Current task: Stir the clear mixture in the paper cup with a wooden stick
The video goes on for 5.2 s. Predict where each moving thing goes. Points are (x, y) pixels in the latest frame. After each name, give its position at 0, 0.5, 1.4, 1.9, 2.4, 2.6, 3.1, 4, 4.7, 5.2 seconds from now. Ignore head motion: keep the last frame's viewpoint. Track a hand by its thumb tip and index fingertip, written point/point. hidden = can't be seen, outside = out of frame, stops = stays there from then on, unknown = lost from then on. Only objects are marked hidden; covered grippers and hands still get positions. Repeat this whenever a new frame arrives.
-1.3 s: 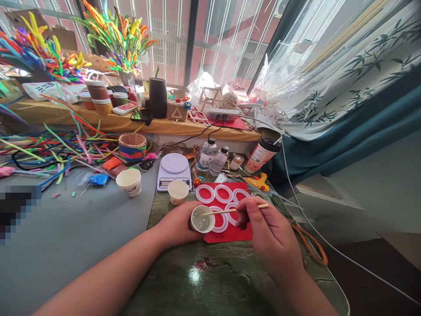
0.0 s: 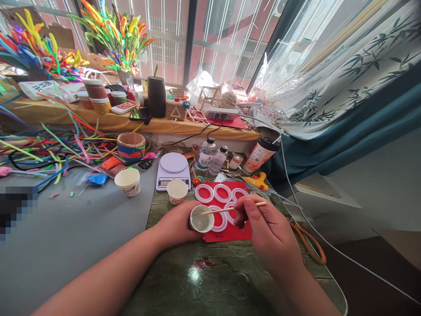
wooden stick: (234, 208) (234, 214) (238, 218) (243, 216) (243, 215) (244, 216) (245, 215) (245, 217) stops
right hand: (246, 199)/(235, 212) (245, 201)/(235, 213) (251, 212)/(238, 219) (260, 209)/(245, 217) (266, 206)/(250, 215) (268, 207)/(251, 216) (266, 207)/(251, 219) (273, 209)/(254, 218) (276, 209)/(258, 218) (277, 209)/(259, 218)

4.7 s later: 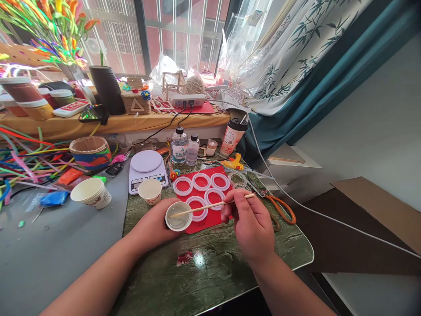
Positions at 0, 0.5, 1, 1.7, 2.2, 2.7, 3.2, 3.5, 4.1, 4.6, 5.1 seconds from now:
paper cup with clear mixture: (178, 217) (178, 216) (178, 217) (179, 219) (178, 218) (177, 214) (175, 209) stops
wooden stick: (213, 205) (214, 206) (215, 209) (221, 212) (225, 213) (239, 206) (238, 217) (228, 218) (232, 224) (236, 226) (240, 221)
left hand: (182, 227)/(186, 210) (182, 226)/(188, 211) (182, 227)/(186, 208) (186, 227)/(185, 209) (186, 226)/(184, 208) (183, 225)/(184, 207) (183, 220)/(181, 203) stops
right hand: (237, 190)/(225, 203) (238, 190)/(227, 202) (241, 190)/(229, 203) (247, 192)/(235, 207) (254, 194)/(241, 209) (272, 187)/(261, 203) (265, 201)/(259, 211) (254, 201)/(248, 210) (258, 215)/(250, 219) (260, 217)/(253, 222) (265, 217)/(265, 219)

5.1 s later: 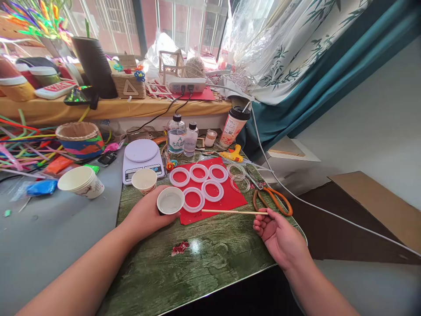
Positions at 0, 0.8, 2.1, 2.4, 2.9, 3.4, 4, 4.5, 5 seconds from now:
wooden stick: (237, 212) (223, 212) (232, 217) (235, 224) (247, 218) (248, 218) (253, 213) (252, 214) (255, 224)
right hand: (262, 209)/(261, 211) (246, 203)/(244, 209) (257, 214)/(251, 221) (261, 225)/(252, 225) (274, 219)/(265, 222) (267, 216)/(267, 219) (276, 214)/(278, 221) (274, 212)/(275, 220) (281, 232)/(273, 232)

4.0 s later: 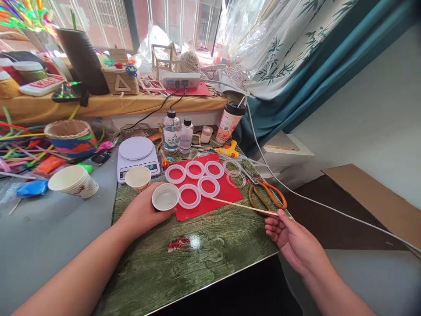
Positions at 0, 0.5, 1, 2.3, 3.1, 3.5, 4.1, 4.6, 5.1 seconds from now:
wooden stick: (249, 208) (248, 209) (250, 218) (251, 220) (225, 189) (172, 175) (180, 172) (178, 168) (176, 177)
right hand: (270, 208)/(272, 215) (269, 206)/(270, 214) (275, 225)/(267, 225) (280, 228)/(273, 235) (256, 177)/(248, 185) (172, 169)/(172, 184) (182, 158)/(180, 173) (181, 163)/(179, 179) (180, 163)/(177, 180)

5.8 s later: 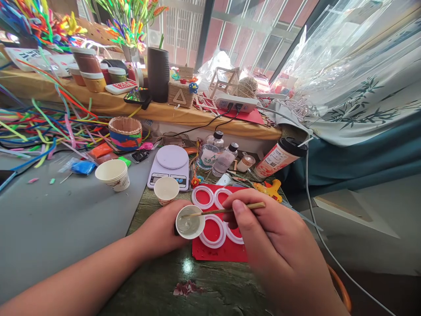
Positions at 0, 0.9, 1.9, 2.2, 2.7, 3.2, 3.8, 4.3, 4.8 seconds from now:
paper cup with clear mixture: (190, 222) (190, 222) (190, 221) (191, 222) (188, 218) (188, 217) stops
empty paper cup: (166, 190) (166, 190) (151, 191) stops
left hand: (193, 233)/(197, 219) (194, 233)/(195, 222) (193, 234)/(197, 213) (195, 232)/(198, 218) (194, 226)/(196, 211) (193, 224)/(196, 211) (192, 224)/(195, 209) stops
right hand: (234, 203)/(226, 225) (230, 203)/(221, 221) (231, 202)/(222, 220) (233, 199)/(223, 216) (230, 203)/(219, 218) (228, 207)/(219, 224) (231, 203)/(220, 220) (227, 202)/(218, 223) (229, 201)/(218, 218)

